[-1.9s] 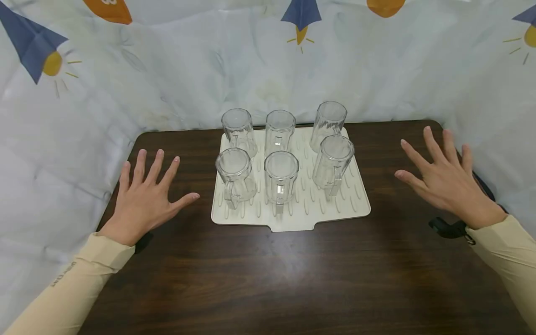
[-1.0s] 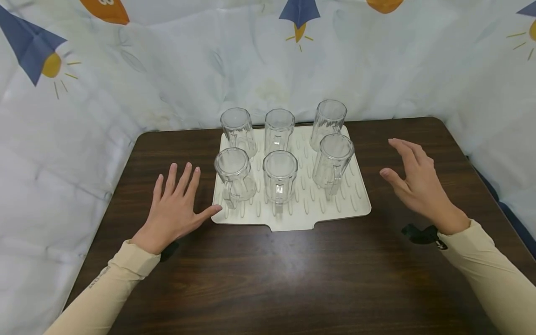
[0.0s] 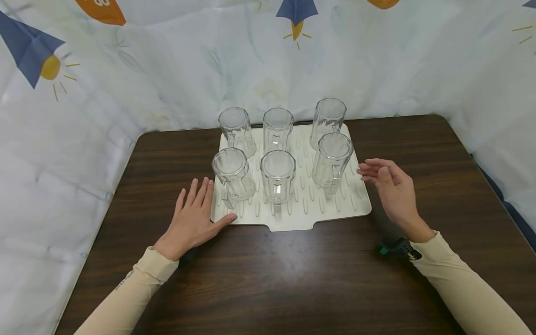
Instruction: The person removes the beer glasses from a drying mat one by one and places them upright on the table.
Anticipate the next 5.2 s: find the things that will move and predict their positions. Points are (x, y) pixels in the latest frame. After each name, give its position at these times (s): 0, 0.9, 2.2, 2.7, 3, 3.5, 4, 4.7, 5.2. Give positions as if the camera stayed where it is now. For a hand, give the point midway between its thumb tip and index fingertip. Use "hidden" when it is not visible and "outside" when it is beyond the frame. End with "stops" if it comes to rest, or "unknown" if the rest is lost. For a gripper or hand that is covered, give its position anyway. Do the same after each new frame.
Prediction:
clear glass beer mug: (332, 160) (332, 160) (332, 160) (332, 160) (331, 160) (330, 160) (327, 159) (335, 160) (346, 152)
right hand: (366, 165) (343, 172) (325, 180) (320, 185) (320, 187) (322, 186) (324, 188) (334, 192) (352, 186)

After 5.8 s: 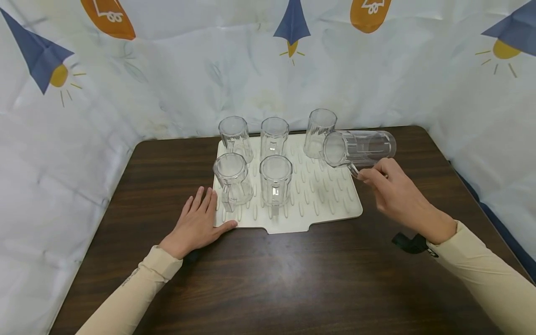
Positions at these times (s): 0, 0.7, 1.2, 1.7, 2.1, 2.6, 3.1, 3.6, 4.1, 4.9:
clear glass beer mug: (359, 149) (368, 145) (372, 145) (376, 145) (377, 144) (379, 143) (383, 144) (387, 146) (385, 154) (382, 163)
right hand: (360, 178) (367, 175) (369, 173) (372, 174) (377, 173) (379, 173) (381, 175) (382, 178) (379, 189) (379, 197)

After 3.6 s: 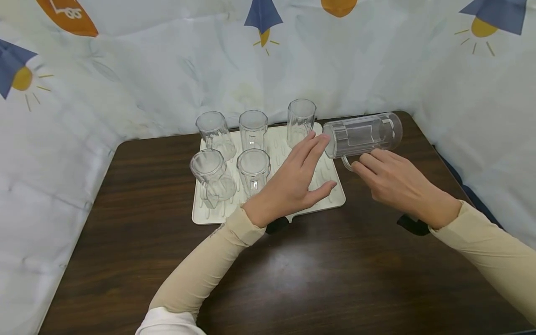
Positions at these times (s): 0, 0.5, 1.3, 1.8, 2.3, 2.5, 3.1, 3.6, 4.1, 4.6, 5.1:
clear glass beer mug: (362, 135) (361, 143) (359, 152) (359, 155) (359, 156) (358, 156) (356, 155) (352, 154) (350, 152) (353, 147) (351, 143)
right hand: (358, 169) (357, 179) (357, 187) (356, 189) (357, 192) (355, 192) (354, 191) (347, 185) (368, 166) (388, 160) (371, 166)

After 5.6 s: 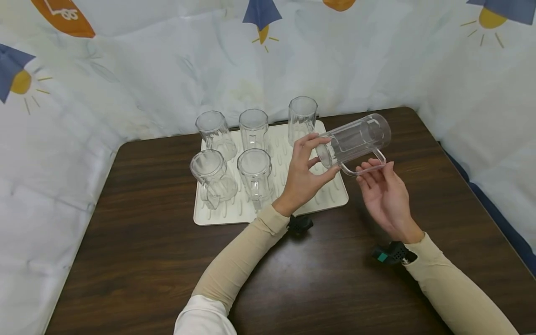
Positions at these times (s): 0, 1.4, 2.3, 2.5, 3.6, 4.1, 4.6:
clear glass beer mug: (354, 141) (357, 142) (363, 134) (362, 131) (366, 119) (371, 112) (372, 106)
left hand: (328, 153) (331, 153) (325, 151) (322, 150) (273, 143) (238, 146) (202, 153)
right hand: (376, 162) (381, 160) (394, 150) (393, 146) (395, 133) (398, 126) (396, 120)

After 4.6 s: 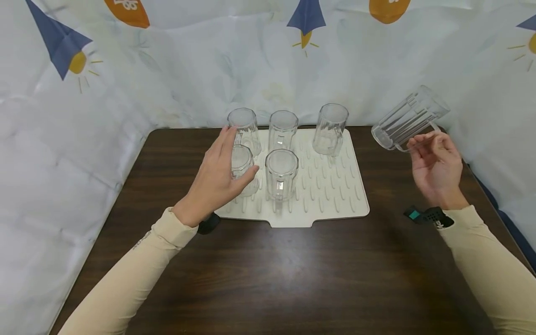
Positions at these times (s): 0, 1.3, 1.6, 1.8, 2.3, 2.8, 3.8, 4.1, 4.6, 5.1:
clear glass beer mug: (409, 119) (401, 123) (398, 126) (395, 127) (392, 128) (389, 128) stops
left hand: (237, 146) (209, 186) (212, 193) (213, 195) (215, 198) (218, 199) unknown
right hand: (432, 135) (414, 135) (407, 137) (403, 138) (395, 139) (391, 140) (388, 141) (387, 140) (386, 140) (402, 138)

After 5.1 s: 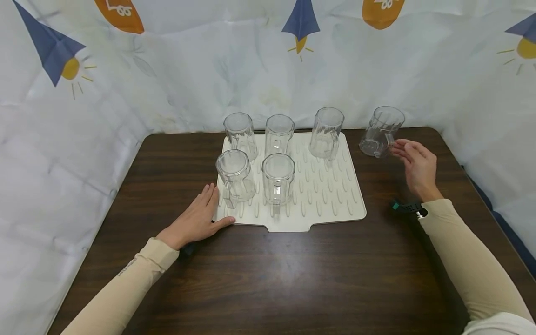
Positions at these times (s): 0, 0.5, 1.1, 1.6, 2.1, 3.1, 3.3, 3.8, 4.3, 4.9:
right hand: (397, 141) (416, 134) (401, 140) (358, 160) (319, 183) (287, 202) (283, 204) (272, 210) (266, 212) (263, 211)

